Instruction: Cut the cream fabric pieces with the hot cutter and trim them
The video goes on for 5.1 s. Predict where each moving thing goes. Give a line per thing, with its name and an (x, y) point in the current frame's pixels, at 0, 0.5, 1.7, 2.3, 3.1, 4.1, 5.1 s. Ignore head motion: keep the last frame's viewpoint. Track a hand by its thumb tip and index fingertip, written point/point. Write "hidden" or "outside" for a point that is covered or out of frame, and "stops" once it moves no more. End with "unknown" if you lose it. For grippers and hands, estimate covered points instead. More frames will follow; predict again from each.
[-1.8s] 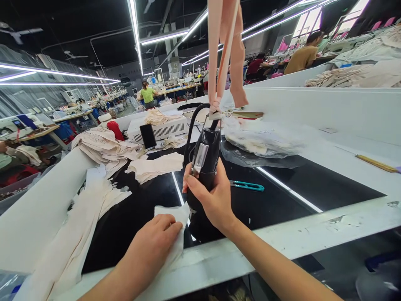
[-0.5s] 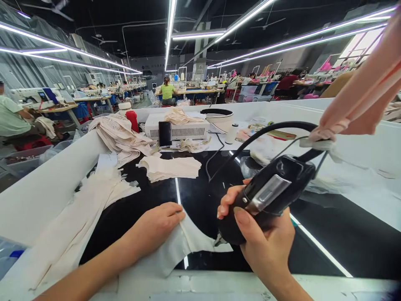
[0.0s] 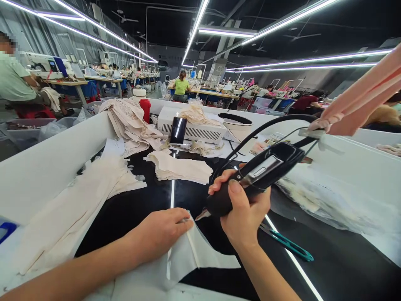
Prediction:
black hot cutter: (254, 177) (248, 177) (269, 188) (253, 189) (250, 194) (290, 216) (257, 199)
cream fabric piece: (188, 251) (188, 254) (189, 252) (190, 252) (189, 251) (178, 237) (178, 234)
left hand: (176, 225)/(191, 227) (180, 225)/(191, 227) (185, 229)/(195, 233) (186, 240)/(193, 243) (186, 242)/(194, 242) (197, 260)/(210, 261) (196, 261)/(212, 258)
right hand: (227, 176)/(239, 170) (220, 176)/(232, 169) (241, 190)/(254, 182) (231, 191)/(243, 188) (238, 197)/(252, 197) (271, 223)/(289, 222) (245, 203)/(259, 202)

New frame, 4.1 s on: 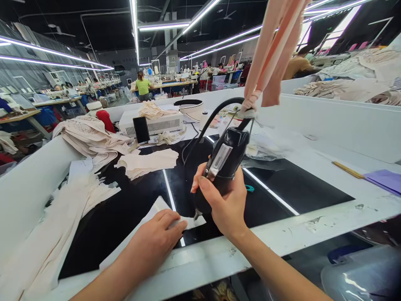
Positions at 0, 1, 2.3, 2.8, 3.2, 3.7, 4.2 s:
black hot cutter: (222, 166) (197, 163) (235, 140) stops
cream fabric piece: (158, 219) (158, 217) hidden hidden (194, 279) (198, 295) (187, 300)
teal thread snips: (249, 188) (249, 188) (223, 187) (273, 220) (244, 288) (232, 294) (221, 260)
right hand: (196, 175)/(208, 170) (179, 168)/(190, 164) (223, 190)/(224, 184) (265, 221)/(259, 215) (210, 300)/(201, 240) (196, 274)/(205, 288) (220, 262)/(198, 255)

